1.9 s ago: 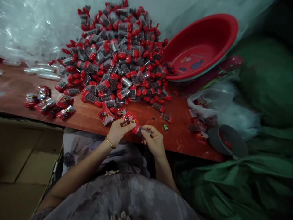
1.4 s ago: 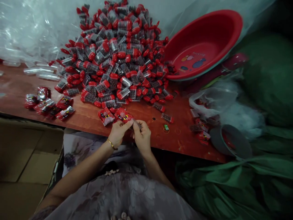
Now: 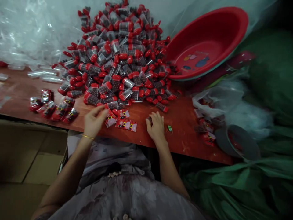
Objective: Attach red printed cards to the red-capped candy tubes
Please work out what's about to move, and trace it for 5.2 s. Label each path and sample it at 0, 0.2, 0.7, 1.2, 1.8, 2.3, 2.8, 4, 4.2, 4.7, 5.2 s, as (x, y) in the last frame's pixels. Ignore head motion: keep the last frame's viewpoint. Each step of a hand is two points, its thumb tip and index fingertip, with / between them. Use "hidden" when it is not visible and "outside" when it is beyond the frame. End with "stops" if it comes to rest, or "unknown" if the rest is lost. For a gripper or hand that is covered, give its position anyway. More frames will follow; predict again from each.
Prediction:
red-capped candy tube: (153, 116) (147, 115) (133, 112) (142, 118) (142, 119) (149, 124) (144, 137) (139, 129) (136, 127) (132, 123) (118, 119)
red printed card sleeve: (127, 125) (127, 125) (127, 125) (130, 124) (129, 124) (128, 123) (128, 126) (128, 123) (128, 121) (126, 118) (114, 117)
left hand: (104, 109)/(103, 106) (115, 119)/(112, 111) (116, 116)/(111, 106) (130, 123)/(133, 123) (127, 117)/(123, 118) (128, 118)/(124, 121) (129, 120)/(128, 123) (137, 128)/(135, 126) (136, 125)/(135, 127) (134, 123)/(135, 125) (123, 116)/(124, 122)
right hand: (148, 120)/(148, 116) (138, 120)/(138, 117) (129, 111)/(129, 112) (133, 121)/(130, 125) (140, 117)/(141, 126) (149, 127)/(149, 125) (146, 134)/(144, 134) (140, 129)/(139, 129) (137, 129)/(136, 128) (135, 128)/(136, 129) (127, 120)/(130, 127)

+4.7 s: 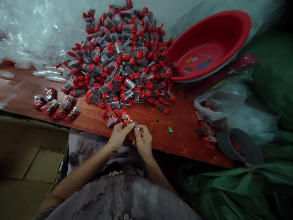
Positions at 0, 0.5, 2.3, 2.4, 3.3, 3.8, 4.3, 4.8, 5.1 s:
red-capped candy tube: (132, 123) (119, 119) (46, 99) stops
red printed card sleeve: (127, 118) (116, 117) (45, 101) stops
red-capped candy tube: (163, 108) (163, 108) (163, 108) (163, 108) (163, 108) (145, 116) (150, 117) (145, 135) (140, 136)
red printed card sleeve: hidden hidden (129, 120) (129, 121) (139, 118) (129, 121) (131, 123) (130, 125) (131, 127)
left hand: (135, 123)/(135, 125) (124, 116)/(125, 122) (130, 121)/(124, 110) unknown
right hand: (136, 129)/(136, 130) (128, 120)/(130, 127) (133, 121)/(132, 118) (134, 122)/(134, 116) (147, 117)/(142, 119) (148, 116)/(142, 111) (145, 118)/(153, 114) (147, 136)/(142, 135) (142, 137)/(137, 135)

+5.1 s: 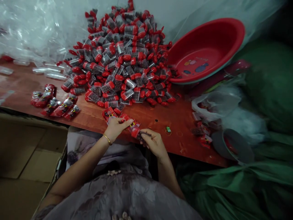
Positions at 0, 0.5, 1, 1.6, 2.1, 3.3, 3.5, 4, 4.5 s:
red-capped candy tube: (141, 134) (135, 125) (134, 124) (72, 99) (76, 101) stops
red printed card sleeve: (131, 125) (129, 119) (127, 119) (71, 100) (75, 101) stops
red-capped candy tube: hidden hidden hidden hidden (154, 101) (148, 116) (151, 118) (147, 120) (150, 115)
red printed card sleeve: hidden hidden hidden (129, 122) (133, 123) (135, 120) (136, 119) (137, 115) (140, 111)
left hand: (134, 120)/(131, 124) (138, 124)/(134, 124) (137, 123)/(135, 126) (75, 98)/(85, 98) (130, 122)/(130, 119) (131, 116)/(132, 113) (134, 113)/(134, 123) (138, 117)/(136, 121) (134, 115)/(129, 106)
right hand: (142, 135)/(137, 134) (139, 128)/(136, 128) (136, 129)/(135, 128) (149, 104)/(151, 97) (148, 104)/(149, 98) (141, 114)/(146, 114) (143, 115)/(149, 116) (140, 119)/(144, 118) (144, 113)/(149, 113)

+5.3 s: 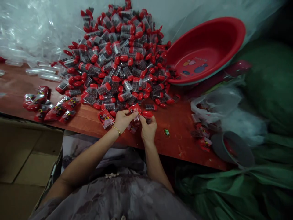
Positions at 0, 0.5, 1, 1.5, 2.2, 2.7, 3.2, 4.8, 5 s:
red-capped candy tube: (147, 117) (139, 127) (138, 129) (134, 122) (133, 119) (130, 120) (129, 121) (69, 104) (71, 105)
red printed card sleeve: (135, 111) (132, 113) (130, 119) (129, 115) (130, 114) (125, 115) (126, 116) (66, 105) (69, 105)
red printed card sleeve: (133, 127) (133, 127) (133, 127) (133, 127) (133, 127) hidden hidden (126, 126) (128, 126)
left hand: (139, 112)/(137, 115) (136, 111)/(133, 116) (134, 117)/(131, 120) (137, 123)/(133, 124) (138, 123)/(135, 130) (133, 120)/(132, 127) (137, 121)/(137, 126) (57, 109)/(67, 111) (47, 102)/(62, 113)
right hand: (142, 116)/(144, 116) (140, 126)/(136, 129) (138, 127)/(136, 129) (139, 123)/(137, 127) (139, 123)/(136, 126) (135, 125)/(132, 125) (135, 126)/(130, 124) (134, 129)/(132, 136) (140, 139)/(141, 140)

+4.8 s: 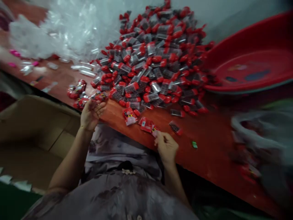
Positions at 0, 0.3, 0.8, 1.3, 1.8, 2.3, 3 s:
open cardboard box: (39, 144) (39, 144) (26, 150) (32, 148) (61, 143) (68, 141) (41, 141)
left hand: (92, 99)/(99, 102) (85, 93)/(94, 103) (84, 119)/(83, 122) (98, 122)/(95, 121) (110, 137)/(110, 137) (106, 143)/(107, 137) (78, 165)/(77, 159)
right hand: (158, 132)/(155, 138) (162, 143)/(162, 145) (159, 145)/(160, 145) (158, 144)/(160, 144) (155, 142)/(158, 143) (157, 143)/(159, 144) (158, 144)/(160, 145)

